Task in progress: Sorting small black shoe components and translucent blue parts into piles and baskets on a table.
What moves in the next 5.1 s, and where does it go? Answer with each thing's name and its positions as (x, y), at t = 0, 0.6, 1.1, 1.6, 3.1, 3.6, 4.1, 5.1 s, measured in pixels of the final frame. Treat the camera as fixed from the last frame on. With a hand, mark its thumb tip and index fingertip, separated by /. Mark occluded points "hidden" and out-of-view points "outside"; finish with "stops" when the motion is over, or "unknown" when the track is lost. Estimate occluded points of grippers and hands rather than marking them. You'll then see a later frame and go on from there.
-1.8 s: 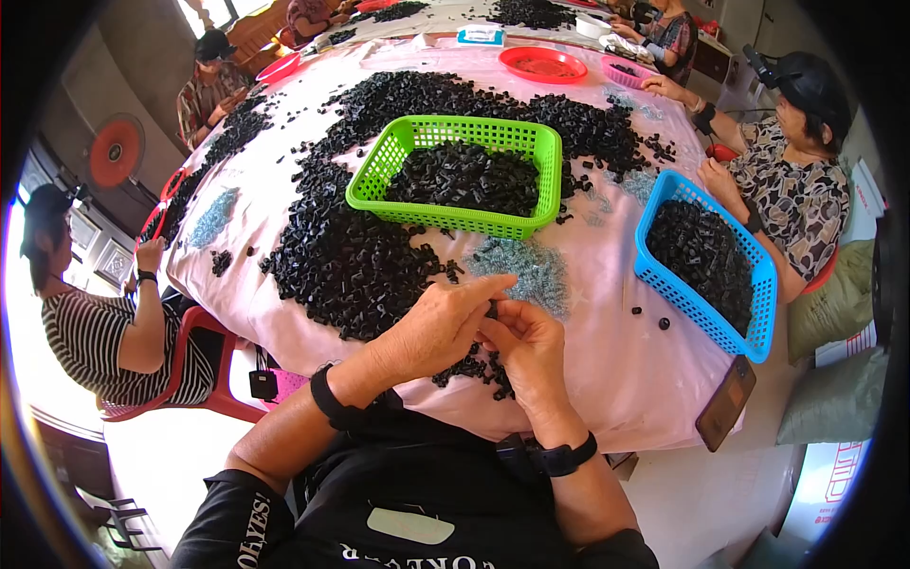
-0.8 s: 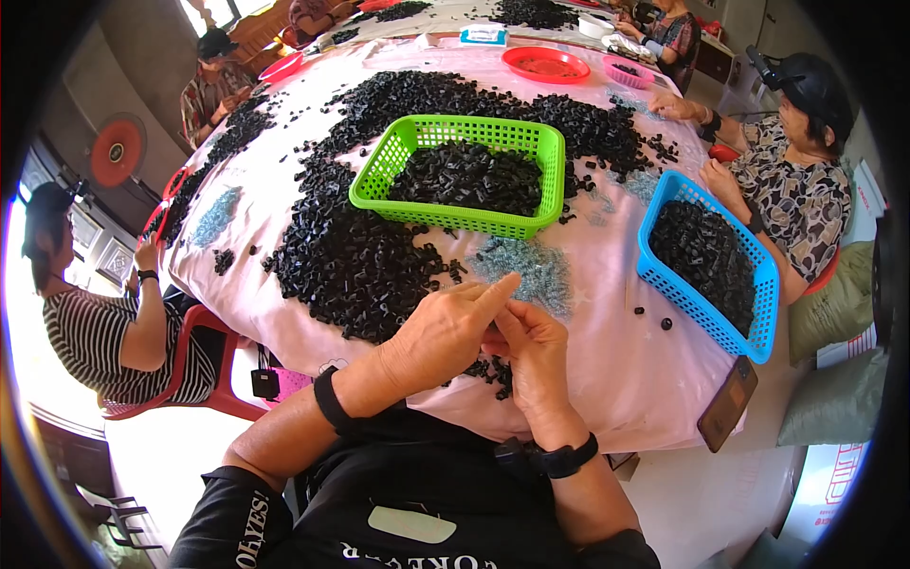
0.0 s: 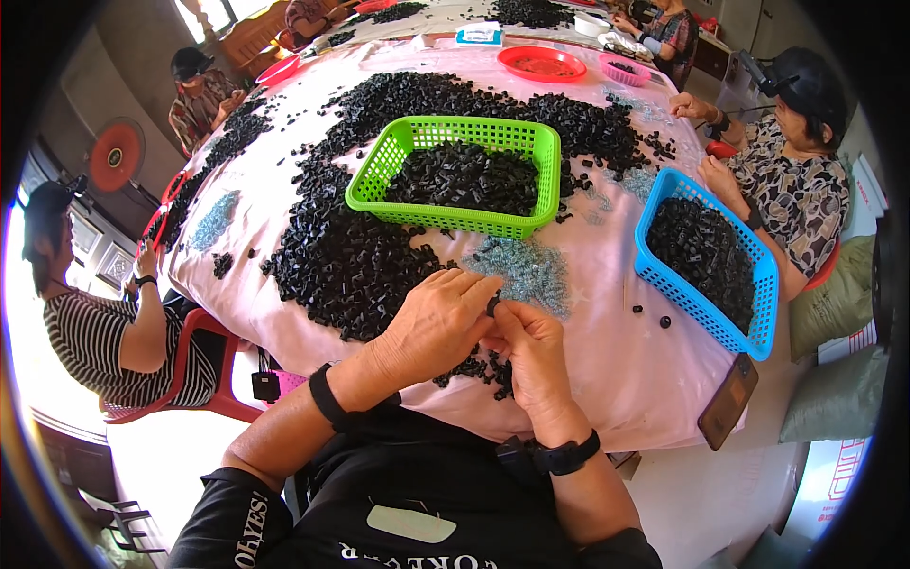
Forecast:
left hand: (488, 321)/(495, 281) (493, 323)/(500, 284) (485, 316)/(497, 286) (479, 299)/(489, 286) (492, 318)/(494, 286) (446, 218)/(448, 167) (433, 287)/(438, 281) (384, 259)/(388, 251)
right hand: (499, 304)/(485, 303) (500, 305)/(490, 304) (498, 308)/(489, 301) (491, 309)/(481, 303) (521, 291)/(501, 297) (527, 293)/(513, 290) stops

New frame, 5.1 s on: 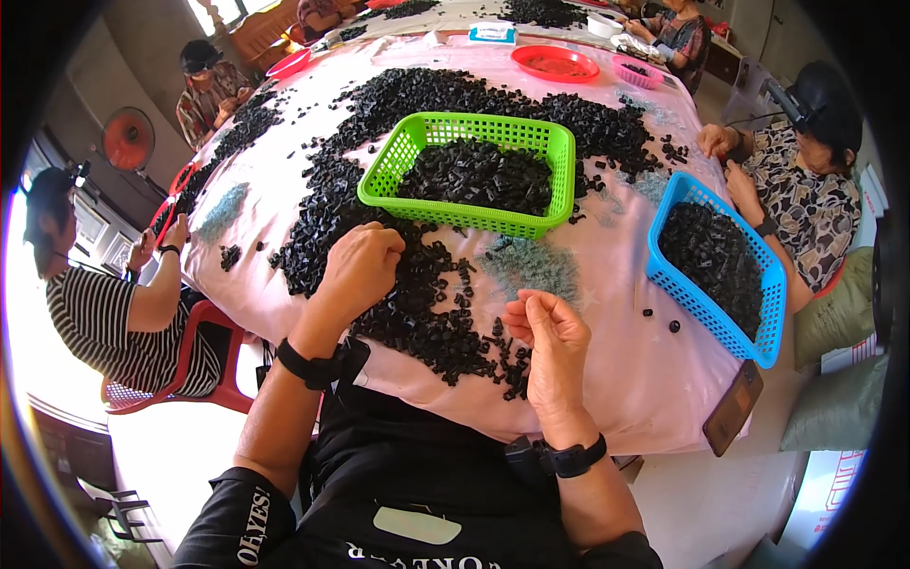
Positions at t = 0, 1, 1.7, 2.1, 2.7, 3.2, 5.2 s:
small black plastic component: hidden hidden (480, 306) (501, 310) (508, 309) (506, 307) (530, 305)
left hand: (395, 255)/(399, 248) (407, 260)/(419, 245) (473, 311)/(487, 290) (462, 278)/(468, 269) (450, 286)/(452, 281) (454, 279)/(456, 275) (498, 307)/(499, 302)
right hand: (533, 297)/(519, 293) (533, 297)/(520, 294) (504, 308)/(503, 300) (506, 308)/(499, 303) (516, 302)/(505, 297) (505, 309)/(499, 299) (515, 303)/(517, 294)

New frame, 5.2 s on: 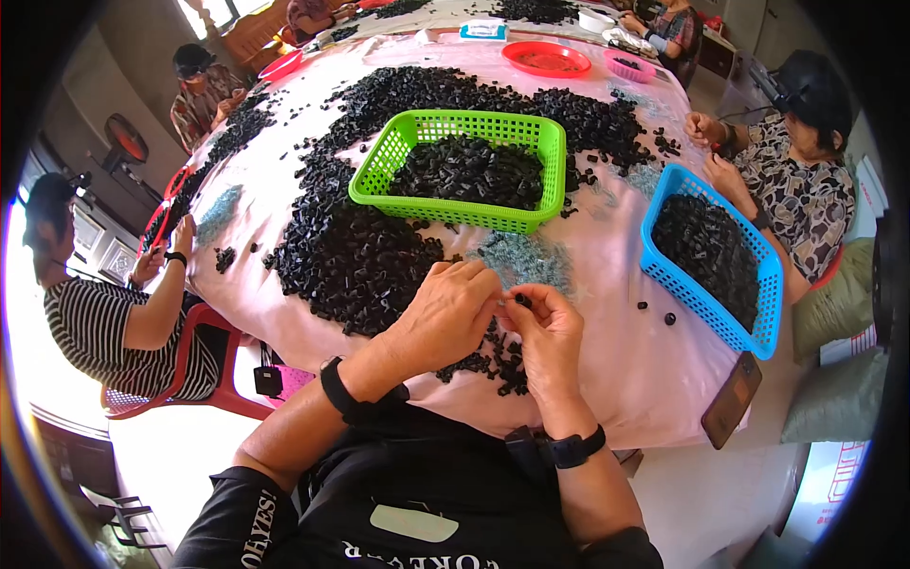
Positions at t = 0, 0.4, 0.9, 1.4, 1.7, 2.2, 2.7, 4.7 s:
small black plastic component: (523, 300) (521, 305) (516, 301) (510, 304) (508, 304) (505, 303) (510, 303) (514, 293)
left hand: (492, 303)/(492, 297) (486, 289)/(484, 286) (489, 294)/(488, 286) (490, 295)/(493, 290) (494, 296)/(495, 292) (492, 292)/(487, 291) (497, 297)/(489, 294) (440, 310)/(445, 304)
right hand: (509, 298)/(510, 289) (503, 303)/(507, 294) (504, 305)/(505, 293) (495, 310)/(498, 295) (494, 310)/(497, 295) (491, 311)/(493, 297) (495, 307)/(498, 294) (510, 298)/(506, 287)

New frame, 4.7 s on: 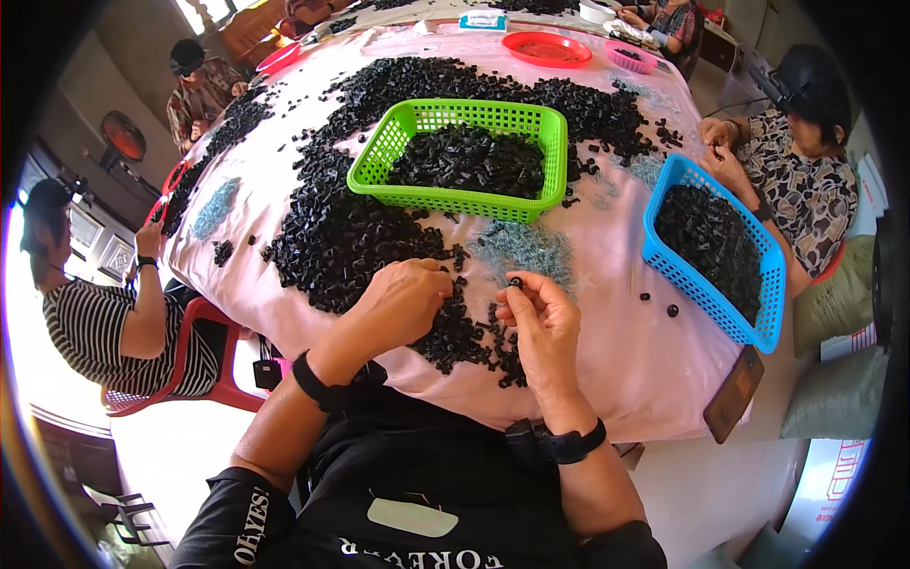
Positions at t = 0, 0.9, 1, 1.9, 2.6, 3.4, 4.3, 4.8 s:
small black plastic component: (515, 283) (503, 287) (500, 290) (502, 289) (509, 283) (504, 290) (484, 277) hidden
left hand: (439, 300)/(444, 294) (463, 286)/(472, 278) (476, 287)/(486, 278) (490, 288)/(496, 283) (493, 297)/(516, 262) (498, 306)/(509, 267) (484, 280)/(486, 256) (430, 301)/(437, 301)
right hand: (511, 288)/(506, 277) (500, 293)/(500, 287) (498, 295)/(497, 287) (498, 297)/(494, 282) (511, 288)/(503, 283) (508, 287)/(497, 286) (529, 279)/(519, 282) (527, 281)/(517, 283)

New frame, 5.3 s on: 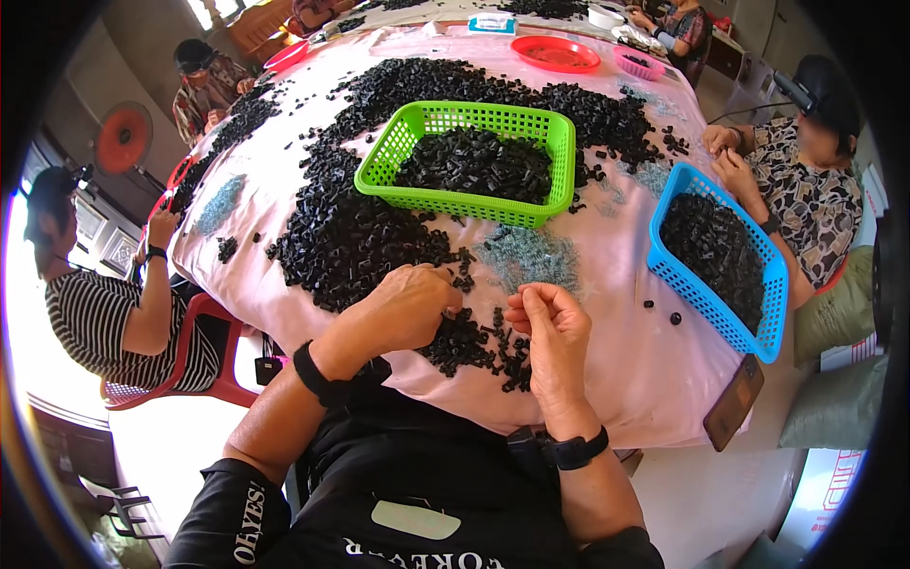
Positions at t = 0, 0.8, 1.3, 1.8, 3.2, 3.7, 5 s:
left hand: (434, 317)/(452, 310) (486, 295)/(492, 286) (500, 294)/(511, 276) (473, 275)/(487, 267) (427, 272)/(432, 266) (433, 279)/(440, 274) (494, 301)/(489, 296)

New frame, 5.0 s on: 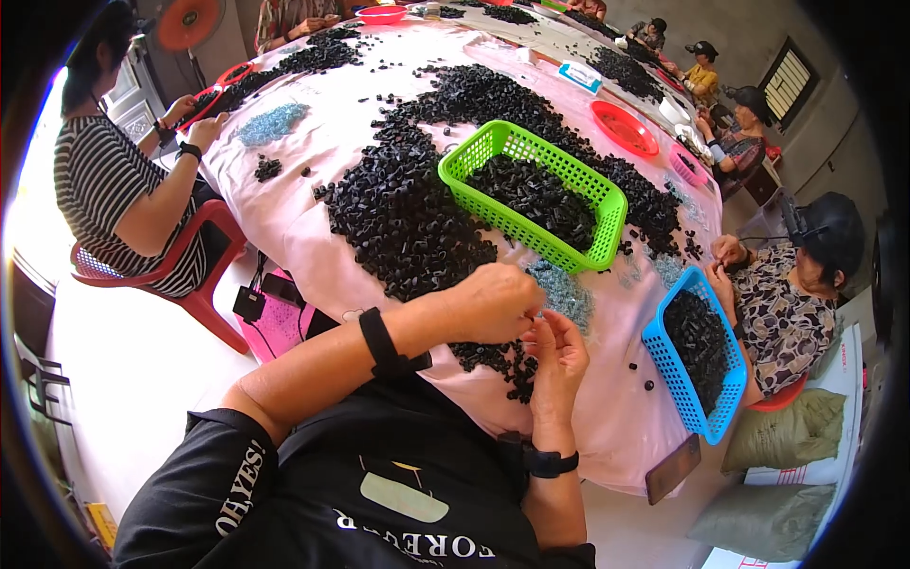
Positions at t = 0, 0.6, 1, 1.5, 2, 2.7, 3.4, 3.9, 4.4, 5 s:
left hand: (522, 319)/(519, 313) (520, 305)/(529, 298) (513, 290)/(524, 290) (513, 288)/(526, 279) (455, 243)/(468, 239) (394, 240)/(401, 235) (472, 259)/(478, 254) (500, 251)/(505, 253) (492, 248)/(496, 248) (502, 288)/(509, 284)
right hand: (545, 321)/(542, 313) (556, 324)/(554, 316) (567, 325)/(566, 319) (558, 326)/(558, 316) (544, 329)/(545, 320) (514, 334)/(521, 316) (471, 355)/(505, 312) (482, 348)/(506, 314) (490, 344)/(509, 320) (534, 329)/(543, 310)

